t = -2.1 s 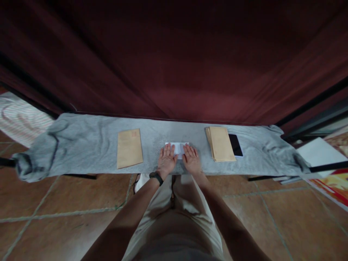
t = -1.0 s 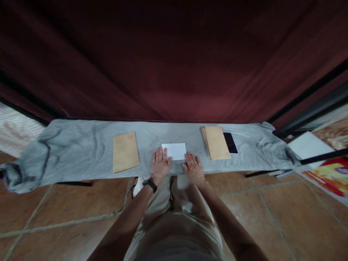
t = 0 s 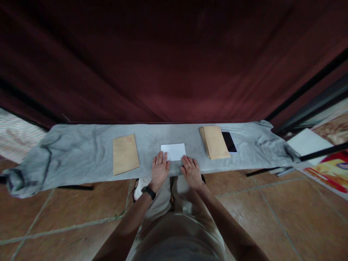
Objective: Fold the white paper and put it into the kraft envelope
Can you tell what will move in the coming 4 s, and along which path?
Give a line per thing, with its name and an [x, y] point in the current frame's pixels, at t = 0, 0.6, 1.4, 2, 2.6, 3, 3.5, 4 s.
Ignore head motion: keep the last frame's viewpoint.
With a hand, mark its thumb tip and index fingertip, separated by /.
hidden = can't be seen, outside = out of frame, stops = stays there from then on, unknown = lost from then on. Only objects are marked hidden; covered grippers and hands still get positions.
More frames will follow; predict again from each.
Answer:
left hand: [168, 162]/[166, 154] [166, 156]/[161, 148] [171, 157]/[164, 147] [167, 155]/[168, 149] [164, 154]/[167, 148] [177, 157]/[176, 149] [173, 161]/[172, 151] [178, 167]/[177, 156]
right hand: [182, 168]/[181, 159] [181, 164]/[180, 155] [184, 156]/[185, 156] [189, 158]/[187, 154] [178, 158]/[177, 151] stops

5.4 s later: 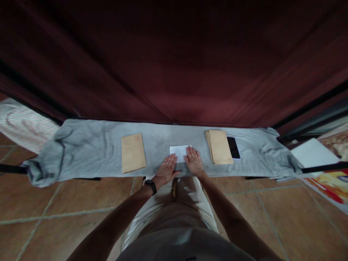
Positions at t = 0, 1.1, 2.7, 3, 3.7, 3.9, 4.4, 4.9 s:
kraft envelope: [133, 152] [133, 152] [138, 150] [146, 150] stops
left hand: [180, 172]/[177, 159] [180, 161]/[181, 153] [132, 157]/[127, 155] [145, 159]/[140, 158] [153, 158]/[147, 162] [155, 158]/[151, 162] [176, 160]/[176, 154] [180, 158]/[179, 149]

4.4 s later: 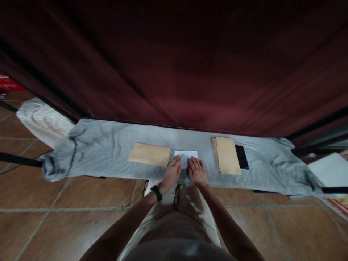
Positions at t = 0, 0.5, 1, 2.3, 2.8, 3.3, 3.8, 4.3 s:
left hand: [180, 165]/[181, 159] [185, 164]/[184, 154] [186, 167]/[186, 157] [183, 166]/[185, 158] [186, 161]/[185, 152] stops
right hand: [190, 168]/[189, 160] [190, 168]/[189, 160] [186, 161]/[184, 154] [187, 162]/[185, 154] [189, 162]/[185, 154] [189, 162]/[190, 154] [193, 164]/[195, 156] [189, 165]/[189, 157]

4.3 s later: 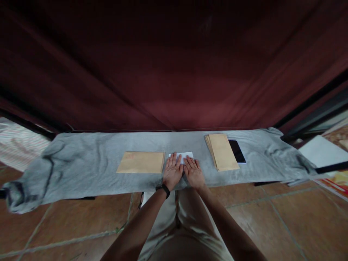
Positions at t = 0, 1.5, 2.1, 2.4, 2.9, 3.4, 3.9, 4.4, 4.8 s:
left hand: [181, 166]/[181, 156] [189, 178]/[185, 166] [185, 179]/[187, 166] [185, 180]/[187, 166] [189, 180]/[186, 167] [185, 175]/[183, 164] [185, 171]/[185, 160] [187, 176]/[186, 164] [188, 176]/[186, 164]
right hand: [185, 167]/[184, 159] [191, 176]/[189, 166] [180, 184]/[176, 173] [183, 181]/[179, 172] [186, 170]/[183, 164] [188, 168]/[185, 161] [189, 167]/[187, 159] [189, 168]/[189, 159] [190, 168]/[191, 159]

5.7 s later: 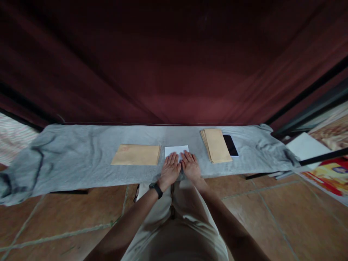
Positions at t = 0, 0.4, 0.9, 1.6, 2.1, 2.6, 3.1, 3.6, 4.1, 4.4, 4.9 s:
left hand: [179, 164]/[178, 155] [178, 159]/[176, 150] [177, 160]/[176, 151] [178, 160]/[175, 150] [178, 161]/[174, 151] [179, 169]/[174, 158] [182, 176]/[175, 162] [179, 168]/[176, 159] [178, 162]/[177, 152] [177, 161]/[177, 151] [179, 163]/[180, 153]
right hand: [183, 162]/[181, 154] [183, 161]/[181, 154] [181, 156]/[180, 149] [182, 156]/[182, 148] [182, 156]/[183, 148] [182, 156]/[183, 148] [182, 156]/[183, 148] [182, 156]/[182, 148] [182, 158]/[180, 151] [183, 162]/[182, 155] [186, 170]/[183, 162]

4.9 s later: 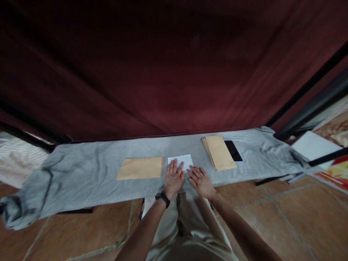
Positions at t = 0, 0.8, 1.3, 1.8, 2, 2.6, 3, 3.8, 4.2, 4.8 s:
left hand: [183, 173]/[183, 163] [181, 172]/[179, 162] [181, 169]/[178, 160] [179, 169]/[175, 160] [179, 170]/[175, 160] [184, 178]/[181, 167] [186, 188]/[185, 173] [187, 192]/[184, 174] [186, 192]/[184, 174] [183, 184]/[181, 173]
right hand: [191, 180]/[187, 172] [186, 167]/[184, 160] [186, 165]/[184, 159] [183, 166]/[183, 158] [183, 166]/[183, 157] [184, 166]/[183, 158] [188, 168]/[187, 159] [188, 177]/[188, 166] [191, 178]/[191, 166] [192, 173]/[188, 166]

